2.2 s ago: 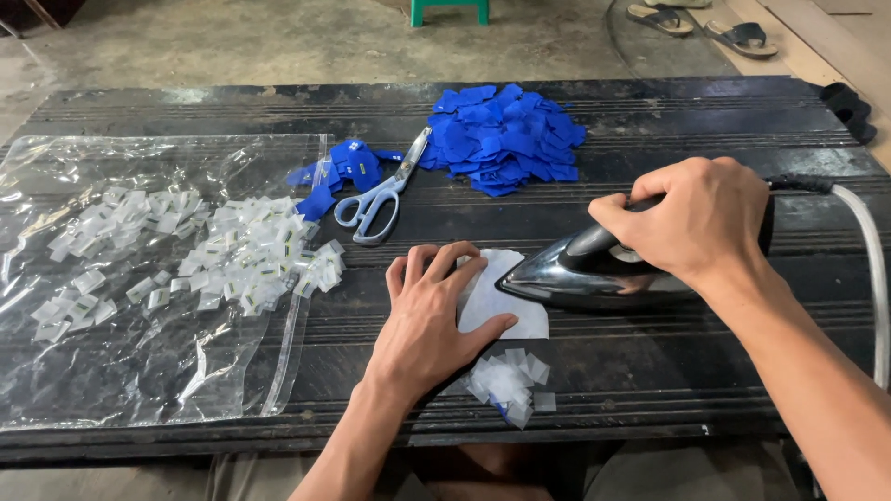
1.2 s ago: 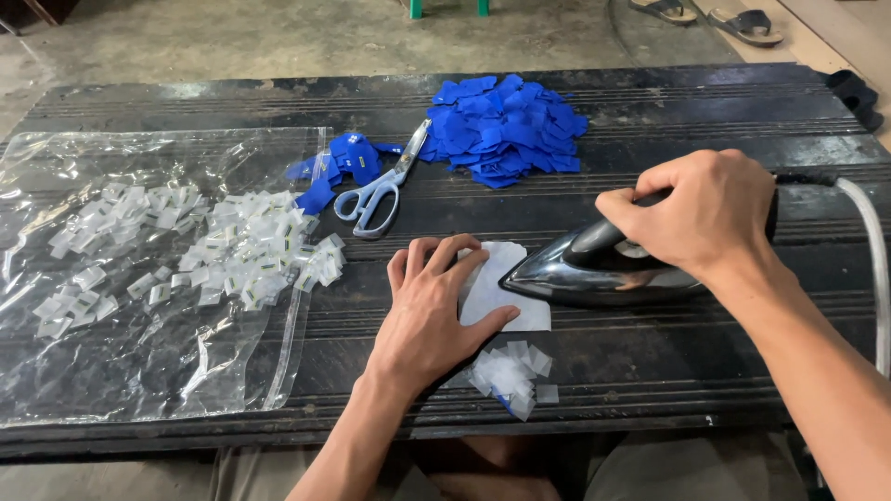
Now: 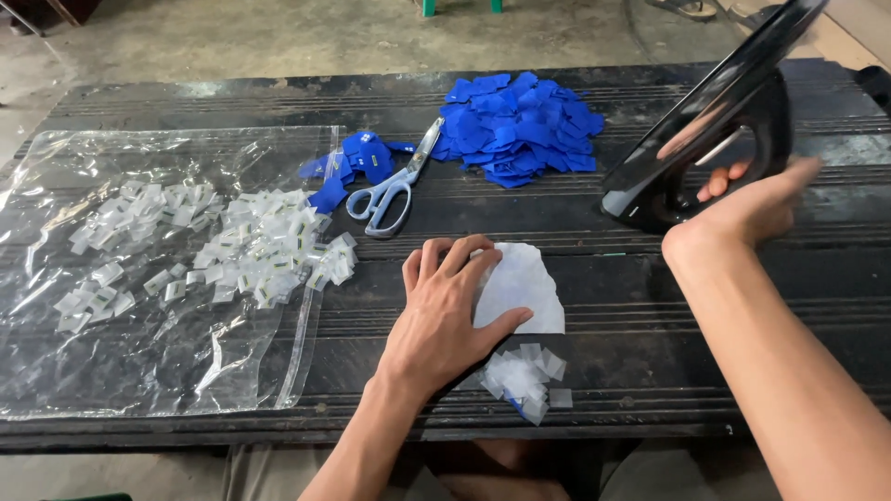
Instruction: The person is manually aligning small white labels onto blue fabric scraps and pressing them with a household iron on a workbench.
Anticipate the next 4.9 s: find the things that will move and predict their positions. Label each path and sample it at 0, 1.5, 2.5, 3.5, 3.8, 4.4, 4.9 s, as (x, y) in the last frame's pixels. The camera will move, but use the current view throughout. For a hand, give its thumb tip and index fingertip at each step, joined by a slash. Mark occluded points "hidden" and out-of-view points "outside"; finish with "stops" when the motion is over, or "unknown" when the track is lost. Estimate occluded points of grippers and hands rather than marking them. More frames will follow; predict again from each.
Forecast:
black household iron: (710, 132) (703, 151) stops
torn white paper sheet: (517, 289) (512, 254) (447, 217) (439, 212) stops
left hand: (530, 314)/(500, 263) (508, 291)/(507, 291) (447, 255)/(452, 240) (516, 291)/(498, 248) (513, 291)/(500, 257) (509, 290)/(496, 256) (509, 295)/(508, 256)
right hand: (811, 161)/(743, 180) (574, 263)/(591, 265) (540, 289)/(527, 283) (532, 273)/(524, 246) (532, 274)/(523, 249) (522, 272)/(525, 259) (522, 267)/(523, 262)

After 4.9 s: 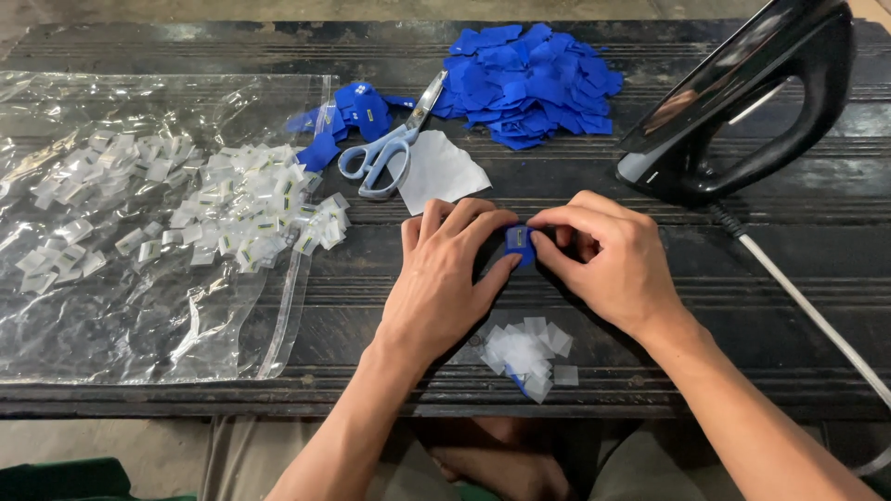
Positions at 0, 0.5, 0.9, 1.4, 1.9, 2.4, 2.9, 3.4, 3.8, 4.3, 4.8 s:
rounded blue fabric scrap: (519, 244) (521, 238) (520, 239) (521, 240) (520, 238) (521, 239) (522, 240) (519, 238) (538, 206) (526, 219) (525, 220)
small translucent label film: (518, 238) (520, 234) (520, 236) (519, 239) (519, 238) (519, 239) (520, 240) (517, 234) (537, 204) (526, 216) (525, 215)
left hand: (514, 263)/(515, 220) (508, 212)/(507, 201) (508, 214)/(505, 197) (510, 210)/(501, 198) (508, 214)/(498, 199) (506, 214)/(496, 198) (504, 212)/(494, 195) (501, 212)/(489, 196) (521, 224)/(486, 184) (514, 233)/(486, 180) (519, 234)/(491, 181)
right hand: (529, 233)/(531, 228) (531, 224)/(530, 218) (533, 232)/(527, 219) (535, 231)/(528, 221) (536, 231)/(532, 224) (537, 230)/(532, 228) (537, 228)/(532, 229) (531, 232)/(528, 218) (548, 216)/(547, 206) (538, 228)/(537, 212) (544, 219)/(541, 213)

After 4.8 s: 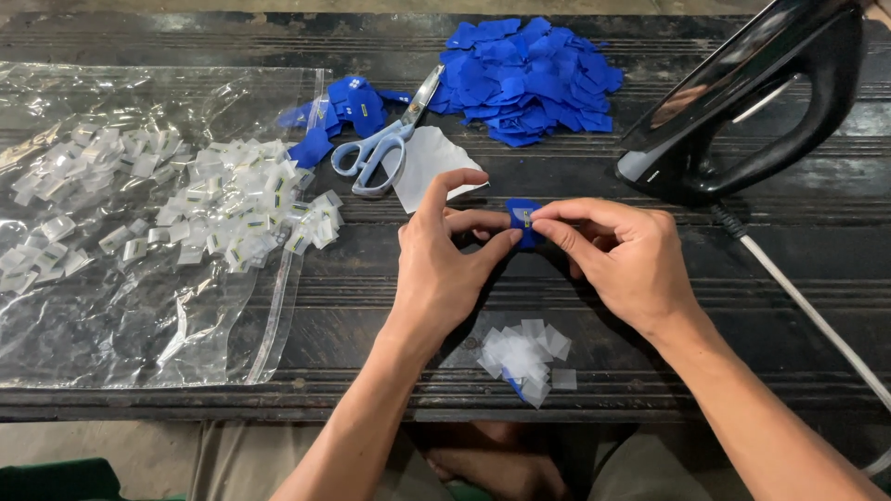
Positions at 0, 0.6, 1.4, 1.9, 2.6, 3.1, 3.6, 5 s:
rounded blue fabric scrap: (522, 223) (521, 216) (512, 215) (510, 215) (408, 124) (367, 94) stops
small translucent label film: (522, 217) (548, 240) (534, 331) hidden hidden hidden hidden hidden
left hand: (516, 236)/(488, 182) (507, 232)/(488, 194) (499, 230)/(476, 193) (496, 230)/(476, 196) (395, 132)/(394, 122) (335, 87)/(341, 72) (491, 182)/(493, 163) (535, 167)/(506, 141)
right hand: (542, 221)/(538, 215) (559, 226)/(559, 226) (540, 342)/(537, 327) (540, 343)/(540, 322) (542, 272)/(536, 271) (544, 265)/(537, 263) (544, 259)/(537, 263) (540, 254)/(545, 267)

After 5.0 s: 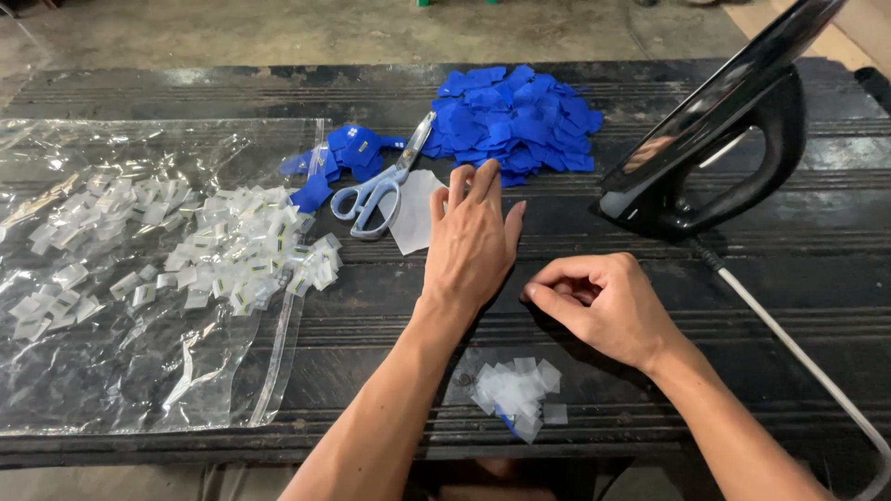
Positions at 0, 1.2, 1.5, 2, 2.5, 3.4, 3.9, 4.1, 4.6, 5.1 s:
angular blue fabric scrap: hidden hidden hidden (533, 214) (523, 261) (522, 284) (521, 284) (516, 286) stops
left hand: (522, 207)/(495, 183) (516, 207)/(477, 169) (516, 208)/(482, 163) (529, 218)/(518, 215) (511, 263)/(492, 223) (513, 272)/(497, 229) (521, 278)/(492, 221) (517, 289)/(488, 222) (516, 297)/(498, 225) (507, 295)/(501, 227)
right hand: (529, 292)/(534, 303) (531, 283)/(531, 299) (529, 283)/(530, 298) (534, 263)/(549, 212) (534, 277)/(535, 280) (529, 284)/(524, 266) (527, 282)/(524, 260) (523, 295)/(523, 265) stops

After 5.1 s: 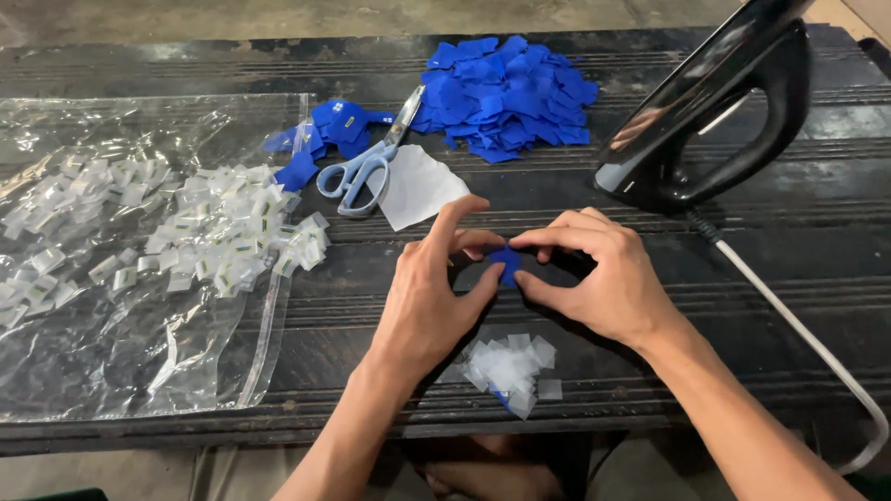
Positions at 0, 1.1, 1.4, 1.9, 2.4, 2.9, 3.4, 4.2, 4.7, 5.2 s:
angular blue fabric scrap: (504, 264) (495, 249) stops
small translucent label with white print: hidden hidden hidden hidden hidden hidden (311, 233) (521, 229) stops
left hand: (498, 273)/(490, 202) (491, 253)/(481, 201) (345, 238)/(349, 218) (303, 249)/(294, 238) (305, 240)/(307, 224) (315, 244)/(300, 237) (319, 246)/(312, 228) (513, 235)/(517, 216) (511, 242)/(514, 224) (515, 240)/(516, 225)
right hand: (511, 276)/(513, 245) (530, 250)/(522, 231) (542, 239)/(529, 229) (543, 241)/(530, 231) (545, 241)/(531, 233) (544, 241)/(530, 232) (543, 241)/(529, 232) (527, 243)/(523, 220) (523, 249)/(520, 239) (527, 239)/(524, 229)

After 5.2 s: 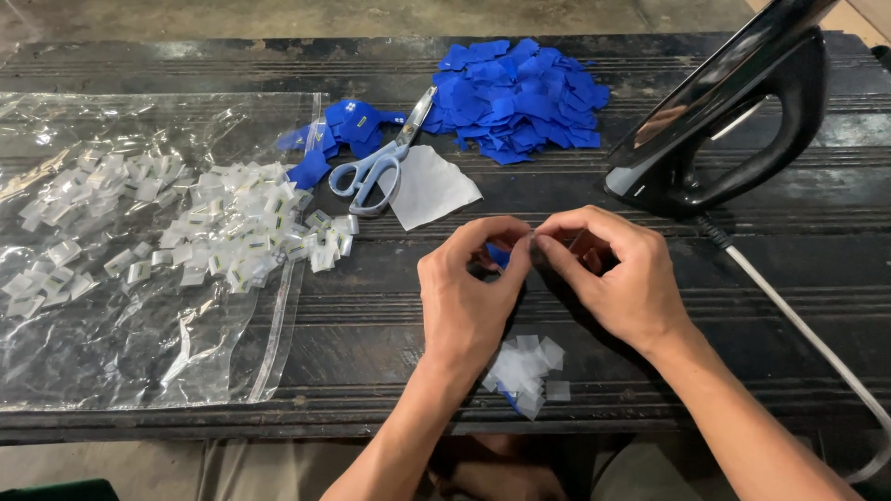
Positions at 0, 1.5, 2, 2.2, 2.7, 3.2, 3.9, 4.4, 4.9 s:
angular blue fabric scrap: (498, 252) (498, 252) (498, 252) (498, 252) (509, 262) (513, 268) stops
small translucent label with white print: (533, 237) (528, 240) (531, 244) (537, 230) (530, 241) (518, 253) stops
left hand: (526, 242)/(527, 227) (519, 235)/(528, 223) (520, 243)/(508, 199) (495, 230)/(491, 207) (504, 272)/(501, 249) (512, 278)/(503, 252) (511, 278)/(502, 267) stops
right hand: (538, 241)/(535, 230) (532, 255)/(537, 238) (531, 250)/(530, 227) (543, 241)/(545, 220) (533, 251)/(532, 229) (519, 260)/(518, 241) (527, 266)/(524, 239) stops

